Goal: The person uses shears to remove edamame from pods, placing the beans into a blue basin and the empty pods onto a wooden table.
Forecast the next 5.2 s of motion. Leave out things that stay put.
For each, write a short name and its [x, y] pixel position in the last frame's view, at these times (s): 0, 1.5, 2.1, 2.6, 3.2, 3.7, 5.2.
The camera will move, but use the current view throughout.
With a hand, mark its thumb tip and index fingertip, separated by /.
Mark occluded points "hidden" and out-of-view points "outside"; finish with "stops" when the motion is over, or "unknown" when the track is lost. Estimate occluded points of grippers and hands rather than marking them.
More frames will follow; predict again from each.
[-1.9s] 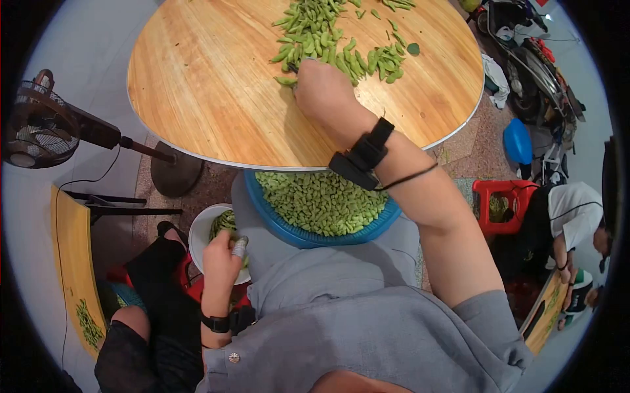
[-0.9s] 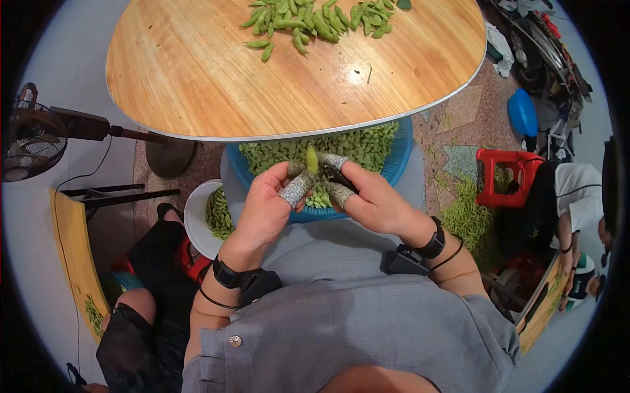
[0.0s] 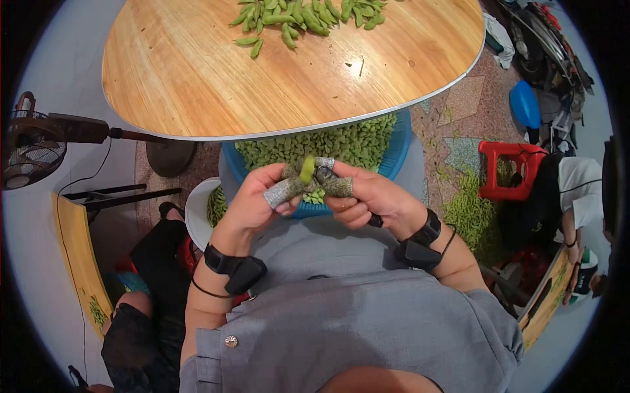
small black shears: [335, 181] [342, 168] [339, 161] [328, 119] [308, 138] [321, 146] [329, 175]
green edamame pod: [307, 169] [324, 198] [309, 181] [234, 178] hidden hidden hidden
green edamame pod: [287, 37] [287, 37] [287, 37] [287, 37] [285, 139] [307, 176] [307, 164]
left hand: [298, 185]/[299, 184] [314, 189]/[325, 191] [305, 187]/[305, 183] [244, 193]/[237, 190] [272, 172]/[281, 168] [298, 193]/[302, 193] [296, 183]/[296, 175]
right hand: [332, 186]/[310, 170] [329, 179]/[325, 178] [330, 174]/[332, 165] [324, 133]/[330, 120] [294, 158]/[301, 141] [309, 161]/[308, 156] [330, 186]/[308, 172]

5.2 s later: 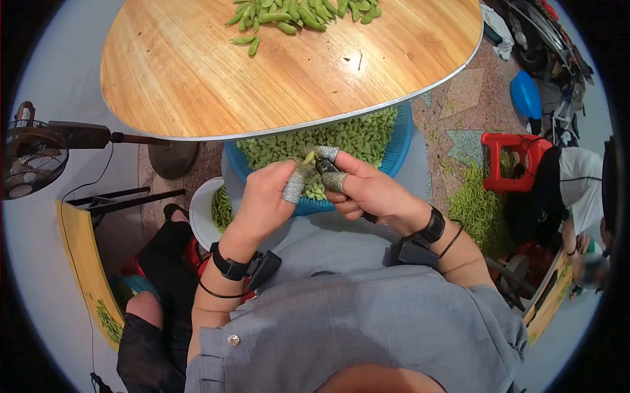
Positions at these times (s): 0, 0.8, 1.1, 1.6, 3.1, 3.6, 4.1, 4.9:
small black shears: [331, 170] [346, 147] [349, 146] [338, 175] [345, 147] [354, 164] [349, 166] [348, 154]
green edamame pod: [309, 160] [327, 177] [320, 170] hidden hidden hidden hidden hidden
green edamame pod: [254, 46] [254, 46] [254, 46] [254, 46] [320, 163] [321, 157] [322, 163] [316, 169]
left hand: [299, 179]/[298, 172] [305, 204]/[317, 195] [302, 197]/[315, 189] [319, 198]/[331, 192] [314, 179]/[324, 185] [315, 167]/[321, 165] [320, 169]/[318, 170] [313, 172]/[320, 174]
right hand: [332, 182]/[310, 168] [344, 169]/[348, 152] [349, 155]/[346, 138] [343, 190]/[348, 177] [334, 165]/[326, 155] [356, 180]/[339, 161] [351, 180]/[324, 162] [331, 163]/[335, 172]

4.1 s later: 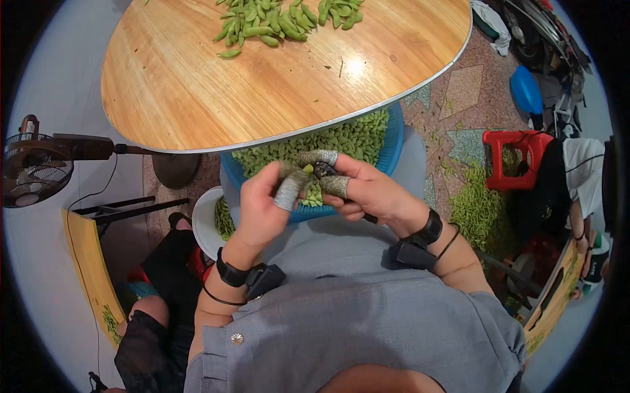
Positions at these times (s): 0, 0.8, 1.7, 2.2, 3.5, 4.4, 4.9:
small black shears: [330, 173] [328, 161] [340, 159] [339, 157] [228, 47] [314, 157] [321, 173]
green edamame pod: [229, 54] [229, 54] [229, 54] [229, 54] [225, 53] [287, 171] [298, 170]
left hand: [302, 177]/[301, 178] [296, 180]/[303, 181] [296, 175]/[305, 175] [305, 182]/[314, 174] [202, 243]/[199, 229] [287, 190]/[296, 194] [292, 183]/[298, 187]
right hand: [332, 187]/[305, 170] [311, 171]/[317, 179] [329, 168]/[325, 171] [323, 167]/[321, 160] [231, 56]/[241, 46] [307, 177]/[295, 164] [324, 186]/[299, 164]

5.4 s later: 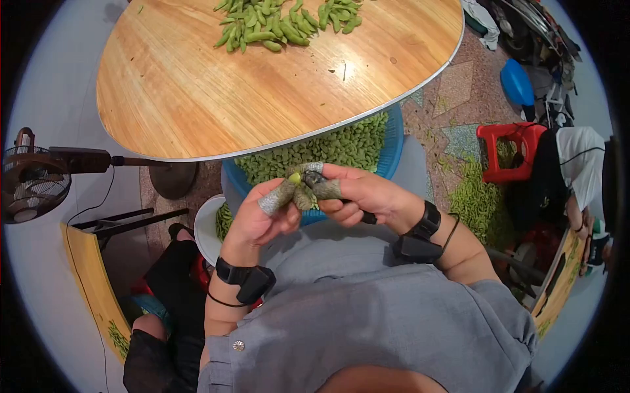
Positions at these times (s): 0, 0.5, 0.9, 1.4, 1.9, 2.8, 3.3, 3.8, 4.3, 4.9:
small black shears: [323, 185] [313, 177] [322, 174] [286, 113] [425, 42] [366, 68] [354, 140] [348, 160] [337, 172] [338, 165]
green edamame pod: [295, 180] [283, 167] [304, 190] [266, 180] hidden hidden hidden hidden hidden hidden
green edamame pod: hidden hidden hidden hidden hidden [334, 64] [323, 134] [327, 157] [317, 167] [321, 178]
left hand: [284, 185]/[298, 195] [284, 185]/[281, 179] [298, 209]/[307, 208] [261, 199]/[269, 192] [205, 238]/[198, 231] [300, 150]/[303, 132] [317, 160]/[328, 152] [324, 180]/[317, 172] [305, 183]/[300, 180] [312, 196]/[321, 195]
right hand: [327, 195]/[301, 182] [318, 190]/[299, 183] [312, 185]/[316, 177] [299, 126]/[300, 113] [429, 52]/[428, 47] [360, 81]/[355, 67] [355, 159]/[335, 142] [354, 174]/[326, 155] [345, 188]/[318, 173] [337, 180]/[335, 150]

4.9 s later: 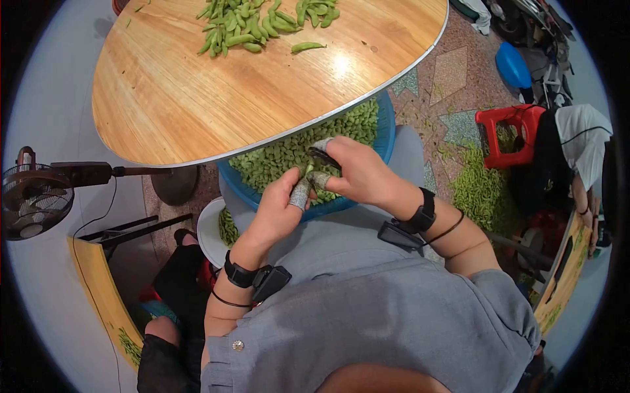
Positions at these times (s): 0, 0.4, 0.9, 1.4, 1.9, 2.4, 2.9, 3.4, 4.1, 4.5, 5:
small black shears: [324, 158] [320, 149] [313, 165] [320, 67] [298, 109] [307, 160] [313, 165] [308, 167] [322, 148] [262, 53] [243, 41]
green edamame pod: [308, 173] [303, 179] [291, 184] [224, 212] hidden hidden hidden hidden hidden hidden hidden
green edamame pod: [307, 46] [307, 46] [307, 46] [307, 46] [290, 146] [281, 162] [292, 165] [287, 165] [295, 180] hidden hidden
left hand: [301, 191]/[309, 189] [293, 198]/[299, 194] [298, 195]/[301, 195] [227, 220]/[222, 218] [262, 178]/[272, 166] [277, 172]/[283, 169] [288, 177]/[282, 171] [283, 176]/[277, 169] [286, 196]/[292, 188] [213, 241]/[209, 231] [260, 188]/[259, 174]
right hand: [324, 173]/[319, 144] [322, 168]/[321, 153] [300, 180]/[306, 186] [314, 77]/[323, 71] [292, 131]/[291, 127] [309, 171]/[293, 159] [316, 175]/[291, 154] [309, 177]/[291, 166] [328, 164]/[333, 150] [263, 64]/[269, 54] [252, 51]/[255, 44]

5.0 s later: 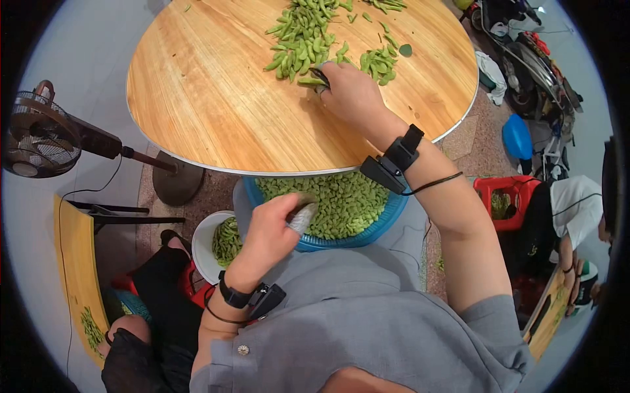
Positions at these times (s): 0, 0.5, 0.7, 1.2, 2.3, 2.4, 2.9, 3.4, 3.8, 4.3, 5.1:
small black shears: [320, 77] [328, 76] [363, 93] [390, 153] [360, 202] [361, 202] [358, 206] [350, 200] [359, 201] [348, 206] [346, 201]
green edamame pod: [311, 81] [319, 83] [337, 96] [358, 154] [338, 189] [339, 188] [336, 196] [332, 188] [330, 196] [337, 214] [326, 217]
left hand: [306, 213]/[308, 200] [320, 216]/[323, 209] [347, 212]/[356, 200] [462, 273]/[469, 249] [333, 208]/[339, 203] [333, 207]/[340, 204] [326, 208]/[336, 207] [319, 203]/[315, 200] [324, 214]/[327, 213] [327, 232]/[331, 234] [314, 234]/[318, 233]
right hand: [326, 89]/[328, 82] [330, 89]/[337, 83] [350, 108]/[358, 96] [370, 167]/[372, 152] [364, 218]/[347, 204] [366, 220]/[345, 206] [357, 210]/[339, 200] [350, 211]/[333, 196] [353, 210]/[342, 196] [339, 223]/[348, 206] [341, 213]/[337, 217]

